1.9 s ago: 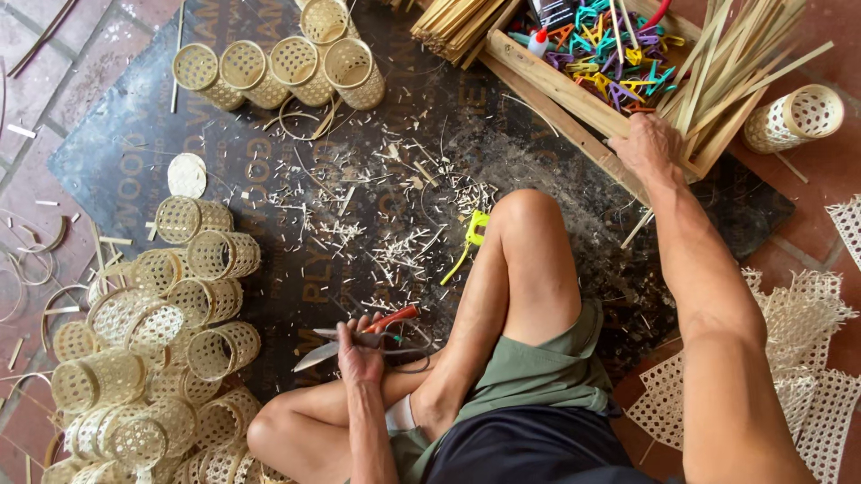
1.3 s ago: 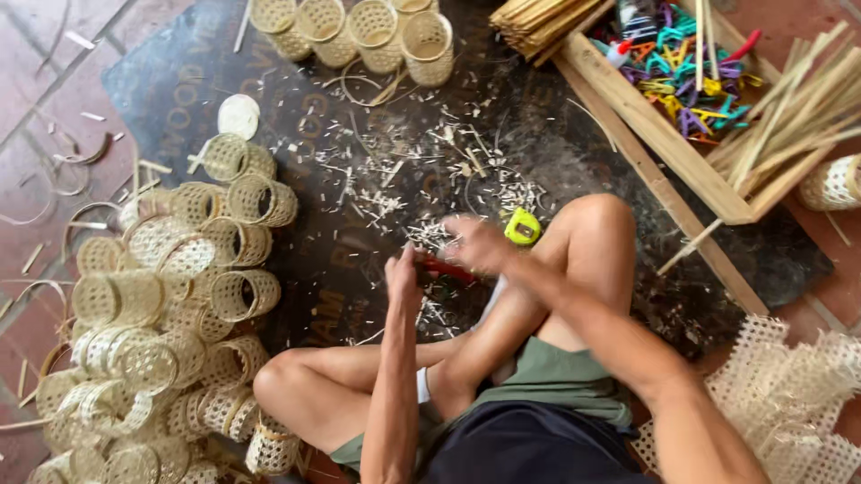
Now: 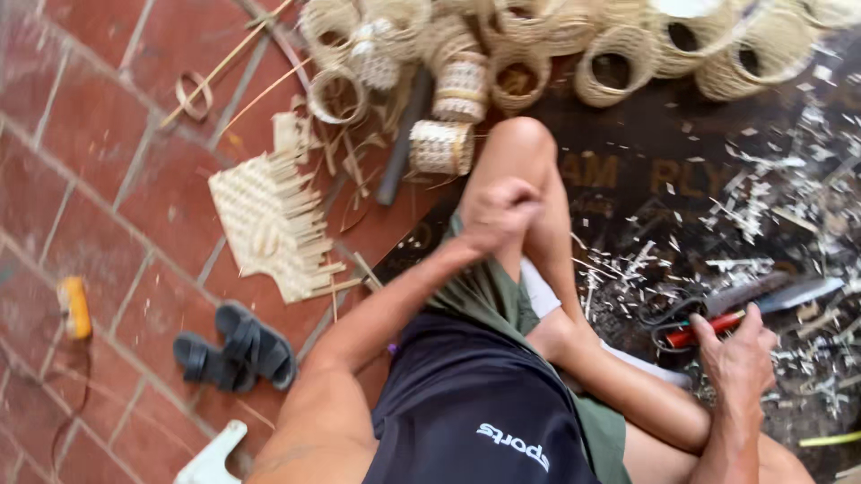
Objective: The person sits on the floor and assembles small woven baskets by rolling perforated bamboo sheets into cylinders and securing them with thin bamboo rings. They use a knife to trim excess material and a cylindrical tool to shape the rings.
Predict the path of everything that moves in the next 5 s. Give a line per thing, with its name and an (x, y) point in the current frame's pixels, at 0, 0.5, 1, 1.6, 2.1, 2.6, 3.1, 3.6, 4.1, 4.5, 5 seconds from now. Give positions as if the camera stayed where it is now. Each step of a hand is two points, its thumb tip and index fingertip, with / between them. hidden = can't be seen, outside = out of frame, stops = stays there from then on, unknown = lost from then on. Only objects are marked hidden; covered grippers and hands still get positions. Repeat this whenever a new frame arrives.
black scissors: (713, 304) (713, 305) (736, 308) stops
gray plastic pipe: (405, 137) (409, 130) (364, 156) (548, 207) (542, 201) (626, 226) (497, 176) (407, 168) (373, 134) (469, 66) (736, 324)
long thin bamboo strip: hidden hidden hidden outside outside outside (775, 303) (703, 270) (707, 295) outside outside
left hand: (537, 206)/(537, 198) (398, 195)/(385, 168) (404, 215)/(410, 200) (536, 216)/(541, 213) (529, 214)/(531, 216) (610, 267)/(615, 238) (521, 212)/(514, 178) (433, 208)/(429, 177) (391, 164)/(386, 140) (454, 64)/(483, 70) (693, 322)/(707, 325)
right hand: (694, 317)/(757, 303) (697, 313)/(748, 306) (835, 369)/(836, 369) outside outside (644, 300)/(689, 282) (631, 290)/(638, 285) (683, 263)/(670, 250) outside outside (859, 424)/(860, 430)

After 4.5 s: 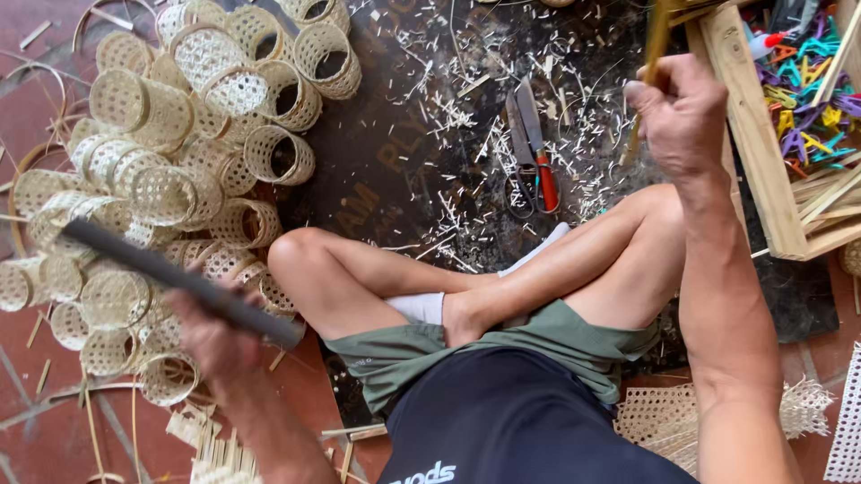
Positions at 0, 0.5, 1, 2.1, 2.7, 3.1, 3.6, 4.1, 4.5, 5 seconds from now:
gray plastic pipe: (184, 284) (488, 204) (477, 210) (447, 209) (429, 216) (418, 247) (514, 250) (416, 175) (521, 270) (446, 202)
long thin bamboo strip: (651, 60) (646, 167) (628, 206) (586, 234) (586, 289) (554, 226) (451, 174) (531, 180) (469, 187) (464, 204)
left hand: (174, 295)/(200, 269) (485, 219)/(499, 206) (455, 210)/(499, 235) (417, 213)/(470, 223) (396, 229)/(454, 228) (377, 274)/(449, 262) (495, 256)/(496, 270) (375, 181)/(442, 186) (485, 266)/(517, 269) (407, 207)/(456, 220)
right hand: (632, 83)/(643, 85) (599, 164)/(607, 163) (573, 201)/(573, 185) (660, 244)/(628, 230) (786, 362)/(723, 326) (673, 121)/(657, 138) (372, 93)/(379, 115) (629, 175)/(599, 158) (424, 144)/(417, 155) (538, 120)/(518, 118)

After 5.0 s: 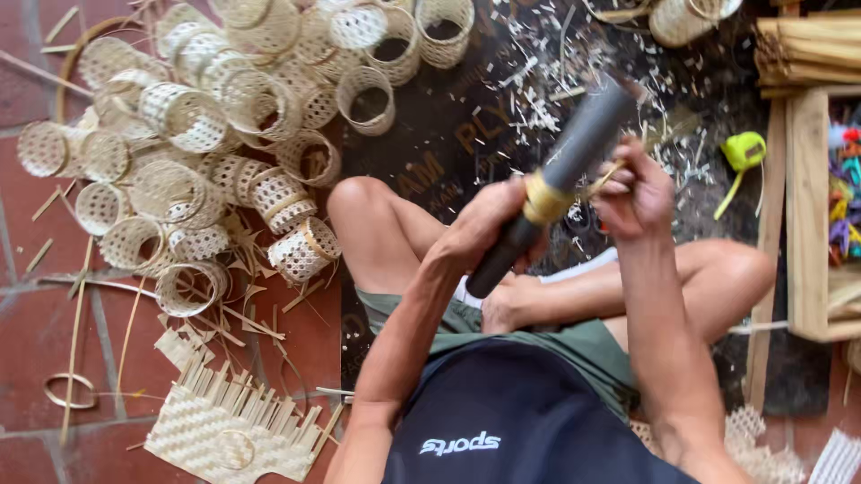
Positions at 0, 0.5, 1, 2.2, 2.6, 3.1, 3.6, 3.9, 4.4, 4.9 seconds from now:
gray plastic pipe: (552, 186) (515, 170) (576, 276) (528, 199) (599, 281) (551, 190) (608, 263) (849, 324) (671, 247) (590, 213)
long thin bamboo strip: (554, 196) (612, 201) (565, 246) (547, 182) (571, 283) (535, 189) (545, 265) (508, 350) (510, 269) (511, 214)
left hand: (516, 179)/(550, 207) (503, 166)/(519, 158) (539, 259)/(567, 272) (500, 192)/(513, 172) (542, 286)/(564, 261) (513, 222)/(509, 179) (521, 259)/(511, 331) (516, 311)/(482, 370) (468, 266)/(463, 321) (487, 224)/(493, 248)
right hand: (645, 138)/(626, 131) (633, 195)/(625, 188) (552, 155)/(533, 153) (644, 205)/(628, 202) (580, 175)/(563, 180) (597, 205)/(597, 199) (595, 247)/(598, 224) (588, 343)/(562, 292) (397, 277)/(395, 253) (533, 162)/(523, 143)

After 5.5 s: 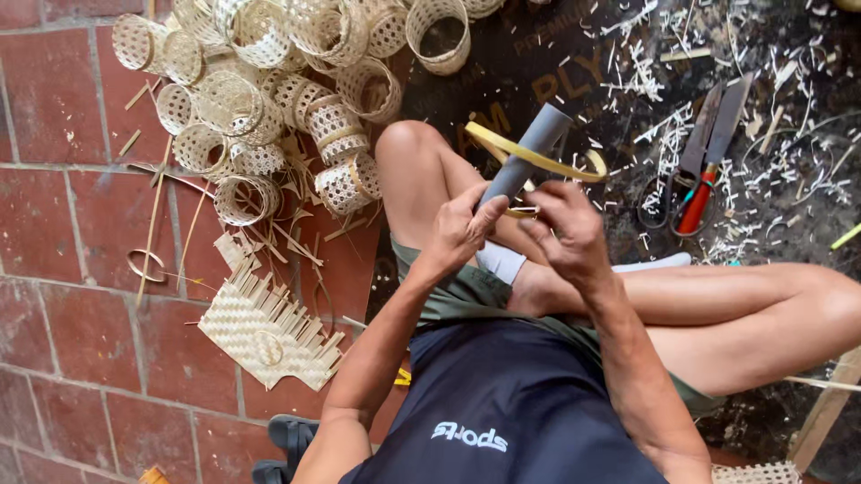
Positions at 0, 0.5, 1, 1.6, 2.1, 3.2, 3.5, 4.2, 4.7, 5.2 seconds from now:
black scissors: (687, 164) (687, 164) (687, 164) (687, 164) (691, 149) (818, 396) (813, 395) (806, 400) stops
gray plastic pipe: (515, 171) (301, 300) (334, 290) stops
long thin bamboo strip: (538, 157) (624, 93) (535, 202) (527, 298) (518, 275) (361, 120) (413, 122) (454, 168) (466, 265) (416, 285)
left hand: (502, 196)/(505, 189) (301, 285)/(307, 296) (333, 231)/(327, 219) (554, 158)/(553, 116) (525, 142)/(537, 133) (522, 139)/(529, 139) (506, 142)/(516, 132) (506, 144)/(515, 134) (520, 146)/(530, 138) (527, 150)/(539, 141)
right hand: (528, 218)/(533, 200) (605, 200)/(608, 184) (614, 277)/(603, 254) (688, 237)/(666, 228) (656, 201)/(694, 174) (765, 387)/(804, 400) (795, 418)/(787, 416) outside outside outside

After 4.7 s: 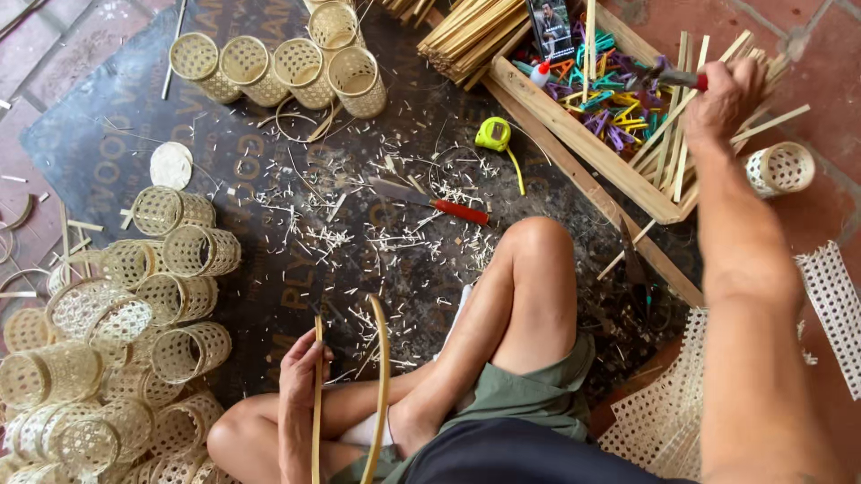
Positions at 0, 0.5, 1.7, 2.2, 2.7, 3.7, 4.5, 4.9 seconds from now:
long thin bamboo strip: (374, 444) outside (537, 478) (546, 478) (533, 418) (411, 241) (482, 270) (454, 283)
red-handled cutting pliers: (673, 77) (587, 117) (392, 301) (393, 304) (412, 254) (422, 238) stops
woven bamboo cylinder: (191, 352) (191, 352) (191, 352) (191, 352) (191, 352) (190, 347) (343, 343) (343, 343)
left hand: (320, 335)/(324, 320) (324, 334)/(328, 319) (335, 319)/(345, 309) (335, 324)/(343, 313) (309, 319)/(310, 303) (169, 358)/(163, 353) (318, 376)/(313, 364) (305, 388)/(314, 378)
right hand: (715, 60)/(703, 70) (602, 100)/(601, 99) (389, 325)/(372, 302) (390, 327)/(379, 310) (409, 271)/(382, 235) (353, 277)/(345, 285) (430, 320)/(424, 319) (419, 326)/(411, 326)

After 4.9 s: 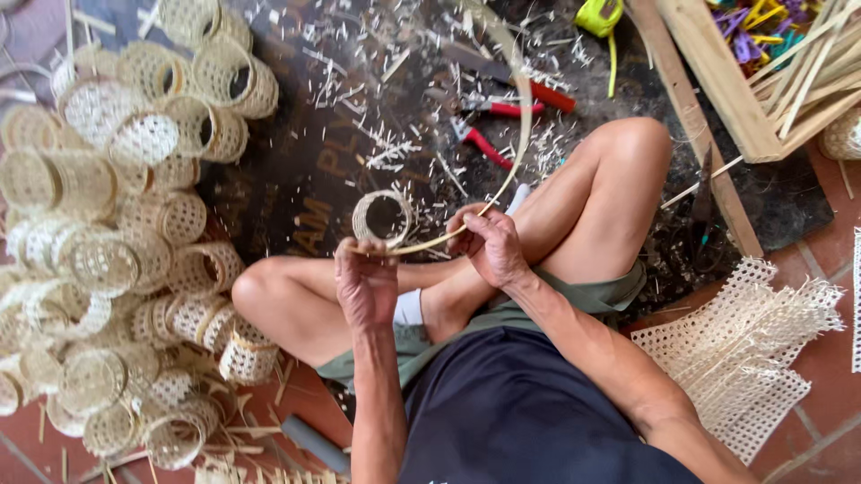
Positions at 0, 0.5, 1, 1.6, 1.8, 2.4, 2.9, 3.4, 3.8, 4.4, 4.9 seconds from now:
long thin bamboo strip: (509, 181) (503, 141) (510, 136) (503, 142) (484, 160) (494, 95) (488, 81) (492, 72) stops
wooden tray of colorful clips and strips: (760, 47) (760, 47) (760, 47) (760, 47) (760, 47) (760, 47) (760, 47) (744, 19) (732, 20) (714, 32) (714, 32)
left hand: (341, 253)/(352, 246) (334, 244)/(344, 236) (331, 241)/(342, 239) (335, 224)/(328, 205) (370, 224)/(363, 206) (320, 126)/(301, 115) (329, 128)/(296, 108) (328, 147)/(307, 135) (286, 234)/(266, 224) (272, 318)/(261, 312) (293, 305)/(284, 303)
right hand: (470, 216)/(460, 215) (463, 196)/(460, 178) (494, 152)/(510, 116) (490, 176)/(501, 145) (480, 182)/(482, 151) (566, 131)/(569, 115) (790, 139)/(779, 149) (783, 117)/(785, 115) (802, 123)/(796, 114) unknown

